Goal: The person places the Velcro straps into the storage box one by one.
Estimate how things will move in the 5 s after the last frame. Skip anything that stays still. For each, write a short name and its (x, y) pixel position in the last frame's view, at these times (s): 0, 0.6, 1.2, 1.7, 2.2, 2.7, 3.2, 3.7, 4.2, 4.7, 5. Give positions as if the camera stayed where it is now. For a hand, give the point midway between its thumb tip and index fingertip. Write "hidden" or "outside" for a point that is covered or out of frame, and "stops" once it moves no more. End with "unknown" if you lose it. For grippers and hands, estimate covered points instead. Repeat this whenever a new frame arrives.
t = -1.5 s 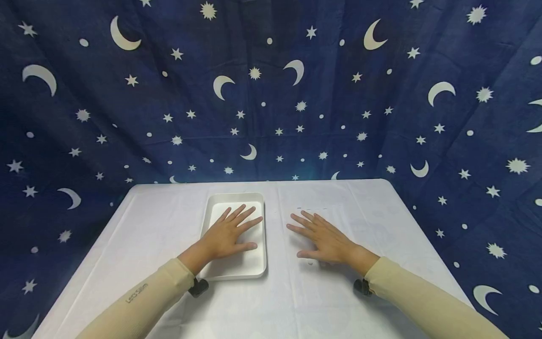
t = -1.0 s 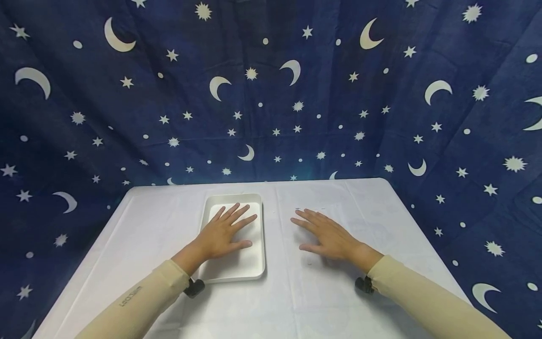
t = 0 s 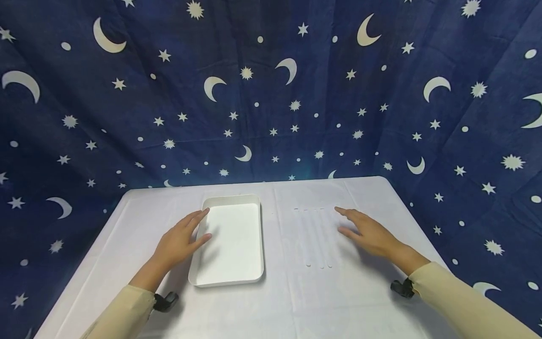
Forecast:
left hand: (210, 224) (196, 229) (198, 233) (198, 237) (197, 244) (195, 253) stops
right hand: (340, 220) (353, 222) (360, 235) (358, 245) stops

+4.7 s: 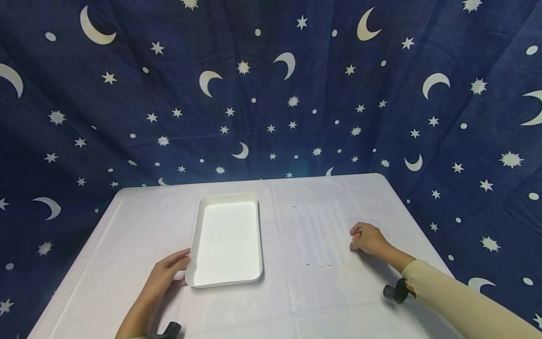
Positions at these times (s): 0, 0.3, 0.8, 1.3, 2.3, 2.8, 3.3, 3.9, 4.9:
white Velcro strap: (346, 231) (346, 231) (346, 230) (346, 231) (346, 229) (345, 225) (347, 221) (349, 217) (342, 221)
right hand: (356, 243) (356, 244) (355, 245) (355, 244) (355, 243) (354, 241) (356, 238) (358, 232) (351, 232)

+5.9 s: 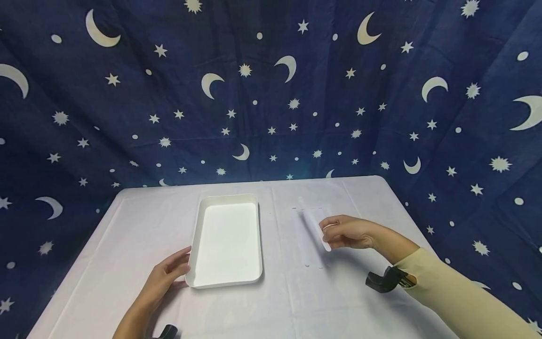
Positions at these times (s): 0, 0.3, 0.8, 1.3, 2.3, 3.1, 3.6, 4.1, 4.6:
white Velcro strap: (317, 227) (306, 230) (290, 229) (279, 227) (249, 227) (234, 234) (225, 239) (215, 242) (211, 242)
right hand: (324, 237) (312, 240) (296, 238) (283, 236) (251, 237) (235, 247) (225, 249) (215, 252) (209, 257)

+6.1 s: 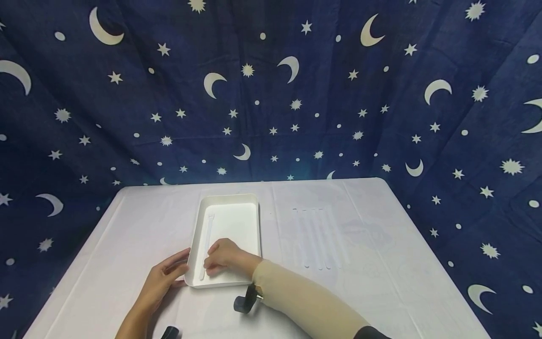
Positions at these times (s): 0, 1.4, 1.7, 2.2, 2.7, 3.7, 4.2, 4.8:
right hand: (207, 264) (343, 235) (348, 243) (349, 248) (349, 250) (348, 247) stops

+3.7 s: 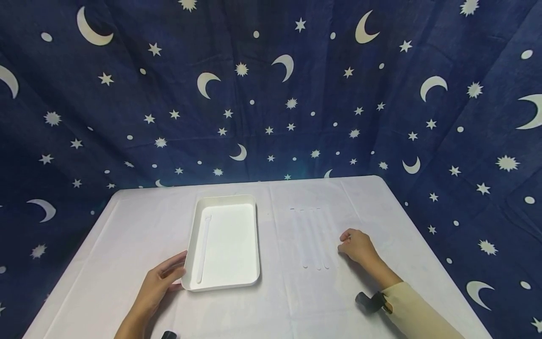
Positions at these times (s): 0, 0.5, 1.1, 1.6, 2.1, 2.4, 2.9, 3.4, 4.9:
white Velcro strap: (335, 235) (337, 236) (337, 232) (337, 228) (338, 224) (337, 221) (335, 217) (330, 212) (301, 223)
right hand: (346, 247) (346, 247) (344, 244) (343, 239) (343, 233) (343, 231) (342, 229) (337, 225) (308, 239)

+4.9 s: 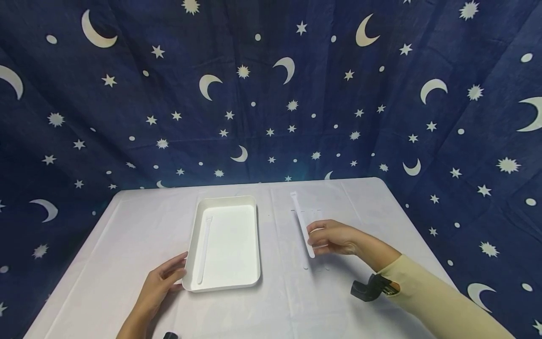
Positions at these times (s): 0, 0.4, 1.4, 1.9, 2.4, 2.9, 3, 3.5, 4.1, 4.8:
white Velcro strap: (302, 224) (293, 224) (270, 227) (257, 228) (244, 230) (230, 237) (229, 238) (222, 242) (218, 245) (216, 248)
right hand: (309, 240) (298, 239) (274, 241) (262, 244) (247, 247) (233, 253) (232, 254) (224, 257) (219, 259) (215, 262)

